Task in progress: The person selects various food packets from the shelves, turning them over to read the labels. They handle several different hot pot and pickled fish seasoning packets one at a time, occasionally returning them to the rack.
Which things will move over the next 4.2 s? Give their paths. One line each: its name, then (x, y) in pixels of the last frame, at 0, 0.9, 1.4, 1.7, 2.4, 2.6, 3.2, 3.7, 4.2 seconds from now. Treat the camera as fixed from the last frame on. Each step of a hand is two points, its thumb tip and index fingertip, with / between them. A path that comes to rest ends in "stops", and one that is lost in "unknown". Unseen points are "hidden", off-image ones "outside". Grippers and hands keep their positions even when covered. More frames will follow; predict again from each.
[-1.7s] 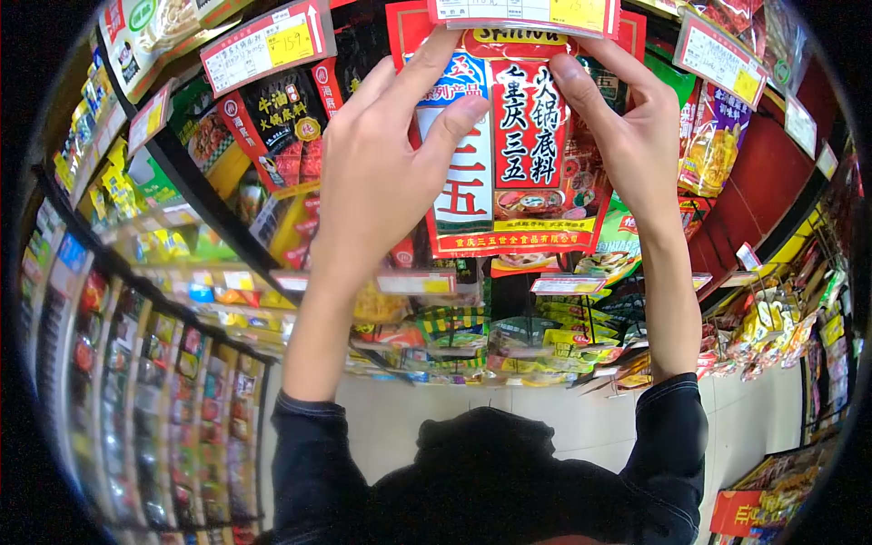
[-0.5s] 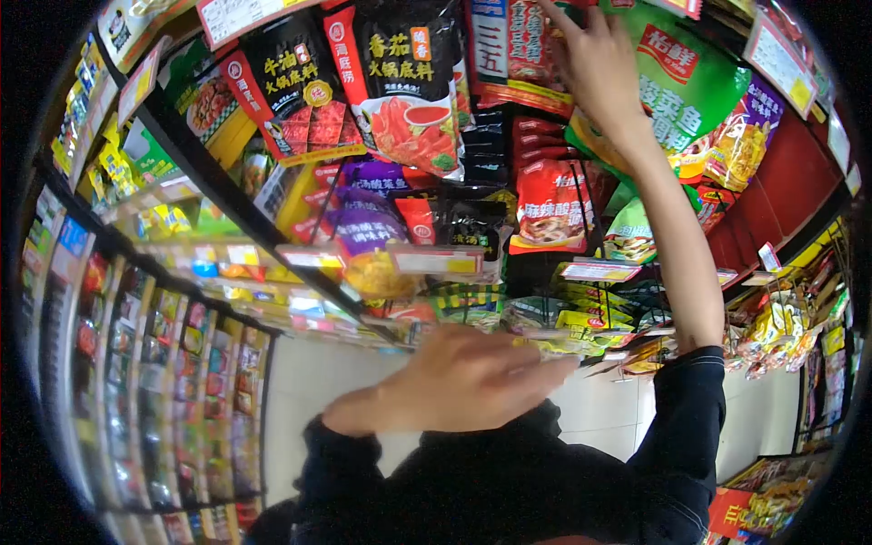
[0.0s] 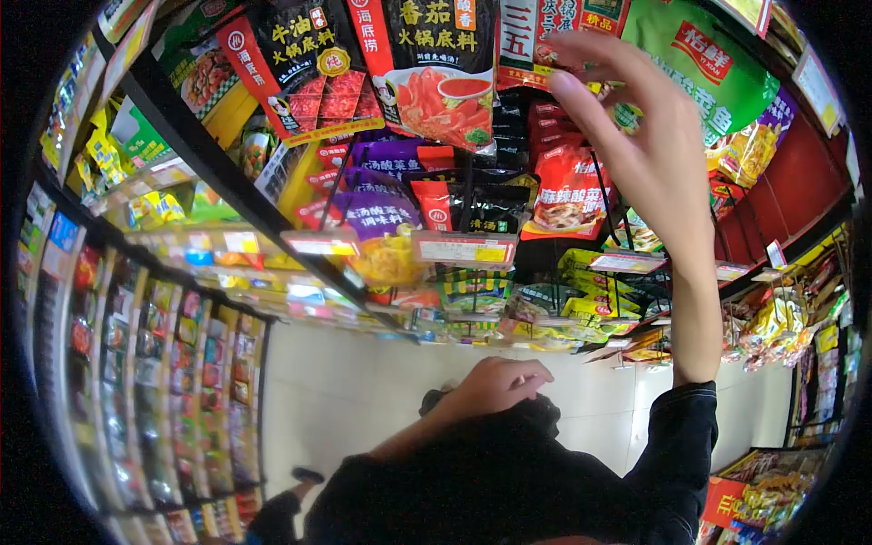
black and red tomato hot pot base packet: (433, 61) (439, 155) (609, 388) (643, 375) (731, 301) (728, 297) (727, 277) (738, 228) (725, 225)
left hand: (538, 386)/(547, 381) (505, 393)/(512, 389) (511, 332)/(532, 333) (646, 342)/(647, 332) (752, 268)/(749, 258) (750, 267)/(749, 257) (746, 241)/(743, 234) (726, 234)/(740, 214) (622, 309)/(628, 295)
right hand: (560, 82)/(557, 47) outside/(610, 68) (651, 371)/(637, 358) (666, 372)/(662, 360) (745, 303)/(738, 290) (741, 299)/(733, 289) (731, 290)/(728, 283) (703, 303)/(720, 285) (692, 264)/(718, 239)

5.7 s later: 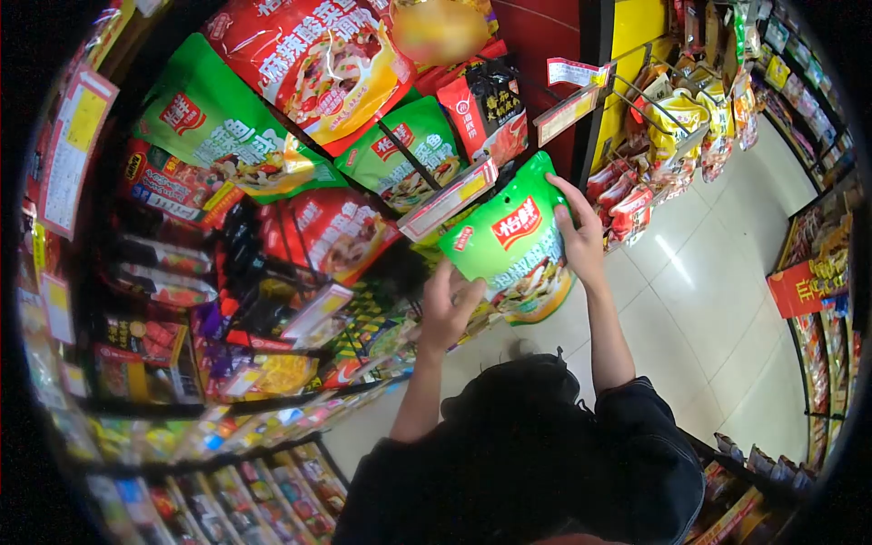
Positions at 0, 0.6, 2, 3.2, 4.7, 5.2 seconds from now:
small green pickled fish seasoning packet: (515, 243) (549, 185) (511, 129) stops
black and red beef tallow hot pot base packet: (140, 343) (140, 343) (140, 343) (140, 343) (130, 381) (137, 417)
left hand: (479, 277)/(468, 244) (529, 130)/(525, 127) (491, 94)/(481, 90) (424, 356)/(428, 356) (420, 453)/(422, 453) (406, 429)/(408, 428)
right hand: (557, 207)/(549, 180) (592, 155)/(586, 119) (537, 175)/(542, 133) (430, 302)/(421, 297) (114, 366)/(118, 356) (103, 396)/(111, 396)

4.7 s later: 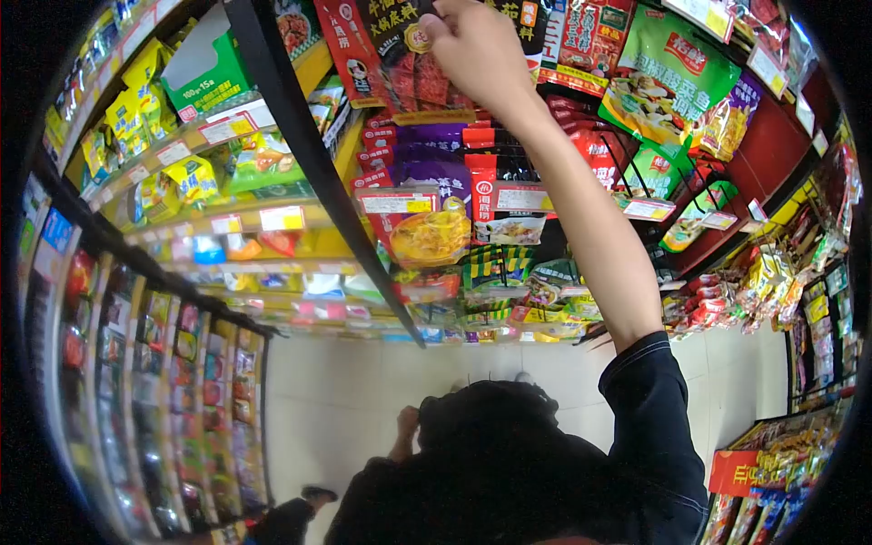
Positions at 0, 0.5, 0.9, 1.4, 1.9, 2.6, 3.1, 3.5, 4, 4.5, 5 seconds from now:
black and red beef tallow hot pot base packet: (402, 48) (425, 69) (560, 325) (656, 273) (690, 246) (680, 196) (660, 186) stops
red spicy pickled fish seasoning packet: (591, 161) (591, 161) (591, 161) (591, 161) (591, 161) (591, 161) (591, 161) (587, 173) (590, 183) (616, 252) (626, 245)
left hand: (419, 413)/(419, 413) (427, 381)/(428, 381) (461, 313)/(478, 314) (660, 252)/(652, 244) (700, 220)/(698, 207) (679, 170)/(679, 165) (637, 199)/(642, 179) (588, 205)/(560, 175) (583, 205)/(575, 201) (585, 266)/(576, 251) (601, 239)/(587, 208)
right hand: (438, 13)/(443, 17) outside/(431, 7) (584, 295)/(579, 291) (674, 277)/(672, 271) (702, 231)/(703, 223) (686, 218)/(696, 206) (643, 227)/(653, 198) (635, 249)/(641, 228) (646, 262)/(647, 246) (650, 233)/(651, 210) (653, 233)/(648, 221)

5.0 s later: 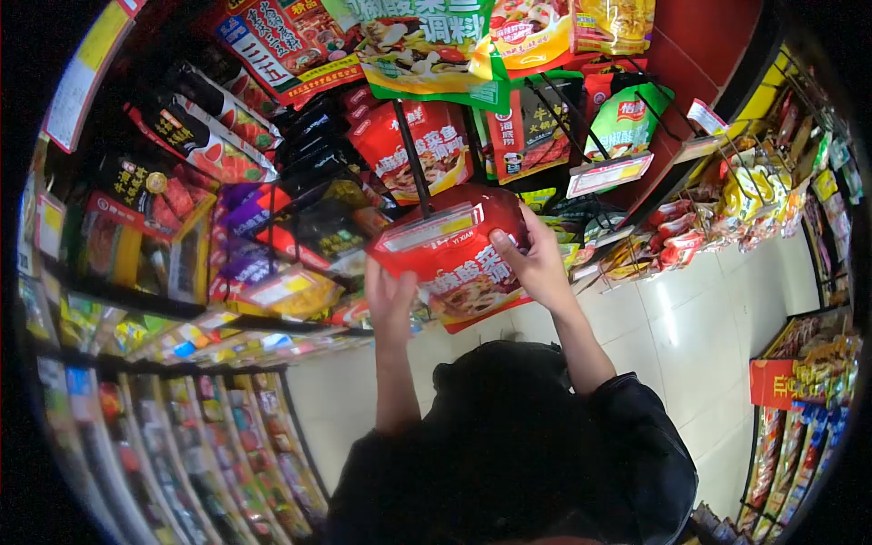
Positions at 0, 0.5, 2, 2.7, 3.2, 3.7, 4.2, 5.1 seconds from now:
red spicy pickled fish seasoning packet: (456, 262) (485, 280) (571, 211) (566, 200) (543, 149) (548, 133) (533, 139) (533, 139)
left hand: (412, 270)/(389, 234) (460, 256)/(448, 239) (584, 170)/(569, 152) (575, 163)/(565, 149) (537, 109)/(523, 105) (525, 108)/(511, 97) (470, 287)/(473, 279) (348, 350)/(348, 344)
right hand: (492, 232)/(492, 210) (517, 252)/(518, 228) (612, 186)/(614, 166) (601, 180)/(604, 162) (569, 136)/(574, 128) (585, 181)/(596, 160) (464, 342)/(467, 336) (375, 398)/(392, 402)

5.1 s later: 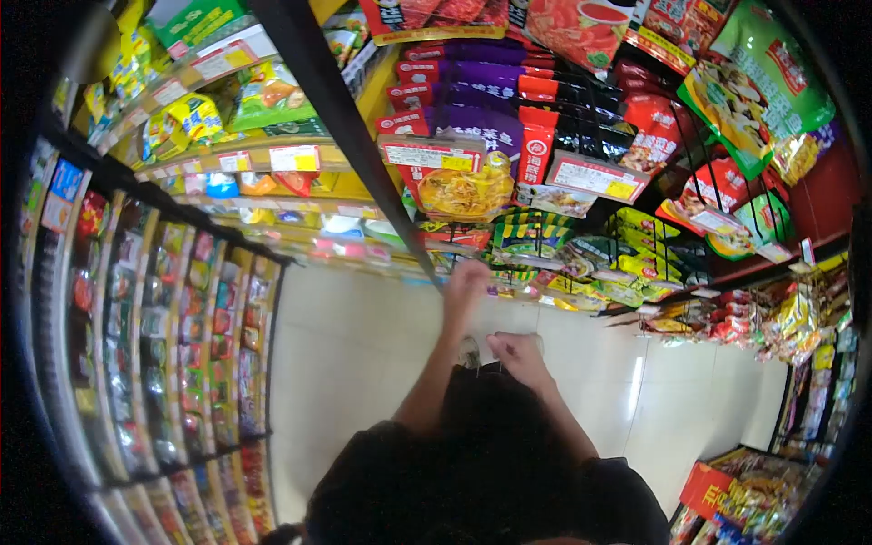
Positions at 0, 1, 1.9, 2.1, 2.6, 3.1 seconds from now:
purple golden soup fish seasoning packet: (456, 166) (448, 171) (597, 303) (633, 294) (675, 252) (681, 234)
left hand: (483, 278)/(483, 271) (424, 213)/(416, 202) (552, 308)/(548, 280) (634, 278)/(632, 254) (693, 227)/(685, 212) (690, 207)/(689, 194)
right hand: (490, 341)/(498, 351) (528, 331)/(527, 343) (626, 273)/(615, 269) (657, 272)/(649, 267) (696, 233)/(689, 230) (697, 222)/(695, 213)

